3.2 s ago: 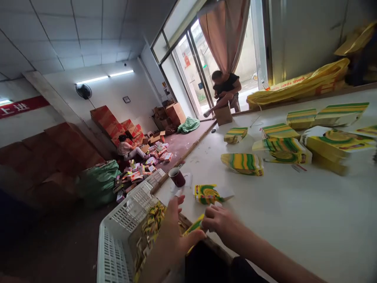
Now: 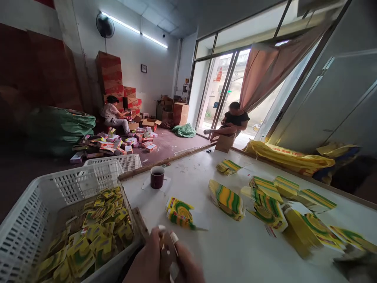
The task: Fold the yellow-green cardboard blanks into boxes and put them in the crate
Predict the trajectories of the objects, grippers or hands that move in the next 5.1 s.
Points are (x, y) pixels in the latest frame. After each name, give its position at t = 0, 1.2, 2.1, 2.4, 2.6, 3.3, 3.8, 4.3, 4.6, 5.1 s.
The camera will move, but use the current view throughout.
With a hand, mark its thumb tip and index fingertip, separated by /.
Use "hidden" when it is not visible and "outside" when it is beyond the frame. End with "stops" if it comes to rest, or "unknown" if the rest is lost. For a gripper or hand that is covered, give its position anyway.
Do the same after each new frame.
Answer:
yellow-green cardboard box blank: (167, 253) (170, 262) (169, 251) (171, 251) (175, 251) hidden hidden hidden hidden hidden
yellow-green cardboard box blank: (181, 212) (181, 212) (181, 212) (181, 212) (181, 212) (186, 211) (174, 219) (159, 247) (164, 249) (169, 242)
left hand: (167, 255)/(165, 230) (171, 281)/(172, 235) (165, 246)/(162, 243) (169, 243)/(166, 242) (172, 249)/(170, 247) (131, 239)/(120, 228) (158, 237)/(155, 223) unknown
right hand: (165, 258)/(158, 248) (182, 271)/(168, 264) (182, 263)/(177, 253) (186, 266)/(180, 258) (183, 264)/(187, 241) (197, 226)/(192, 210) (184, 237)/(188, 215) (161, 274)/(165, 246) (170, 265)/(166, 246) (173, 254)/(175, 256)

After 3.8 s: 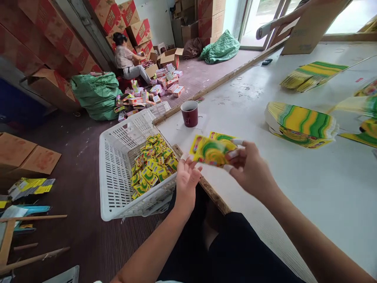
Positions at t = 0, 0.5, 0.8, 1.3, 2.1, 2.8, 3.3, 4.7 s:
yellow-green cardboard box blank: (212, 152) (198, 175) (204, 177) (209, 171) (212, 179) (218, 189) (222, 194) (170, 154)
right hand: (226, 165)/(230, 146) (205, 193)/(206, 173) (214, 189)/(207, 174) (216, 179)/(218, 180) (240, 176)/(225, 179) (225, 174)/(223, 183) (222, 176)/(216, 179) (231, 161)/(234, 144)

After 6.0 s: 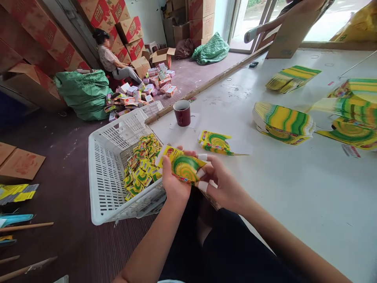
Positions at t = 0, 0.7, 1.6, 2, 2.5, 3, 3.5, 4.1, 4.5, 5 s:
yellow-green cardboard box blank: (183, 166) (197, 171) (190, 182) (199, 185) (199, 191) (201, 181) (195, 178) (202, 179) (200, 168) (198, 173)
left hand: (166, 153)/(180, 151) (189, 169)/(198, 167) (208, 195)/(192, 160) (212, 192)/(197, 162) (212, 192)/(200, 173) (208, 192)/(201, 167) (195, 188)/(194, 168) (200, 191)/(199, 169) (198, 177)/(184, 160) (195, 170)/(186, 160)
right hand: (199, 185)/(198, 162) (206, 182)/(205, 172) (214, 181)/(202, 185) (217, 166)/(219, 163) (213, 179)/(210, 181) (205, 183)/(192, 169) (213, 181)/(201, 180) (216, 186)/(207, 183) (212, 176)/(209, 169) (213, 181)/(211, 170)

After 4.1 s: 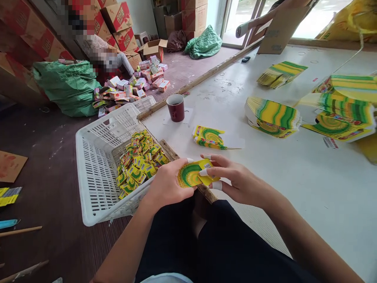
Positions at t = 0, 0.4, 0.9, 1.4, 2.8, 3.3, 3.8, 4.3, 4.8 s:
yellow-green cardboard box blank: (196, 174) (195, 163) (195, 166) (137, 156) hidden hidden hidden hidden hidden
yellow-green cardboard box blank: (209, 136) (209, 136) (209, 136) (210, 136) (186, 167) (191, 166) (190, 173) (201, 180) (202, 182)
left hand: (193, 186)/(193, 165) (192, 172)/(178, 156) (189, 165)/(180, 156) (141, 159)/(125, 152) (180, 161)/(186, 159) (181, 160)/(179, 158) (205, 183)/(192, 158) (210, 189)/(197, 156) (201, 189)/(200, 169)
right hand: (210, 180)/(201, 178) (205, 171)/(202, 164) (206, 176)/(204, 164) (219, 148)/(219, 135) (196, 177)/(197, 173) (206, 168)/(199, 171) (208, 174)/(199, 173) (211, 166)/(207, 171) (198, 171)/(191, 162)

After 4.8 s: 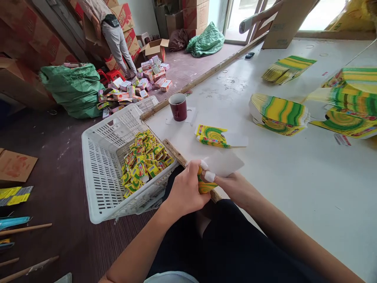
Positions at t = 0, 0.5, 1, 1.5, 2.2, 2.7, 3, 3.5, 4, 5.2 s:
yellow-green cardboard box blank: (206, 181) (194, 171) (200, 167) (196, 172) hidden hidden hidden hidden hidden hidden
yellow-green cardboard box blank: (212, 135) (212, 135) (212, 135) (212, 135) (211, 134) (181, 162) (182, 168) (191, 159) (199, 177) (197, 177)
left hand: (205, 188)/(203, 168) (192, 180)/(188, 161) (201, 179)/(196, 162) (196, 185)/(192, 165) (169, 163)/(148, 147) (171, 154)/(180, 146) (160, 158)/(177, 153) (168, 156)/(176, 147) (210, 186)/(197, 157) (207, 183)/(194, 162)
right hand: (201, 170)/(194, 162) (206, 173)/(193, 154) (205, 175)/(199, 167) (204, 182)/(199, 174) (226, 141)/(220, 132) (197, 174)/(200, 151) (188, 189)/(191, 166) (210, 163)/(207, 168) (211, 163)/(204, 145) (208, 172)/(214, 178)

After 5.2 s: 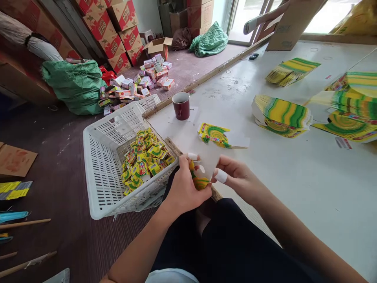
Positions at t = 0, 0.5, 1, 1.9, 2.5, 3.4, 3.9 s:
yellow-green cardboard box blank: (200, 175) (209, 178) (199, 167) (204, 167) (145, 150) hidden hidden
yellow-green cardboard box blank: (214, 134) (214, 134) (214, 134) (214, 134) (214, 134) (181, 163) (184, 168)
left hand: (209, 182)/(196, 161) (210, 189)/(207, 167) (197, 179)/(190, 160) (204, 181)/(197, 159) (162, 161)/(139, 145) (166, 154)/(182, 147) unknown
right hand: (211, 170)/(217, 177) (205, 169)/(202, 164) (209, 168)/(200, 151) (215, 179)/(209, 163) (224, 147)/(222, 135) (203, 181)/(200, 159) (202, 180)/(203, 165)

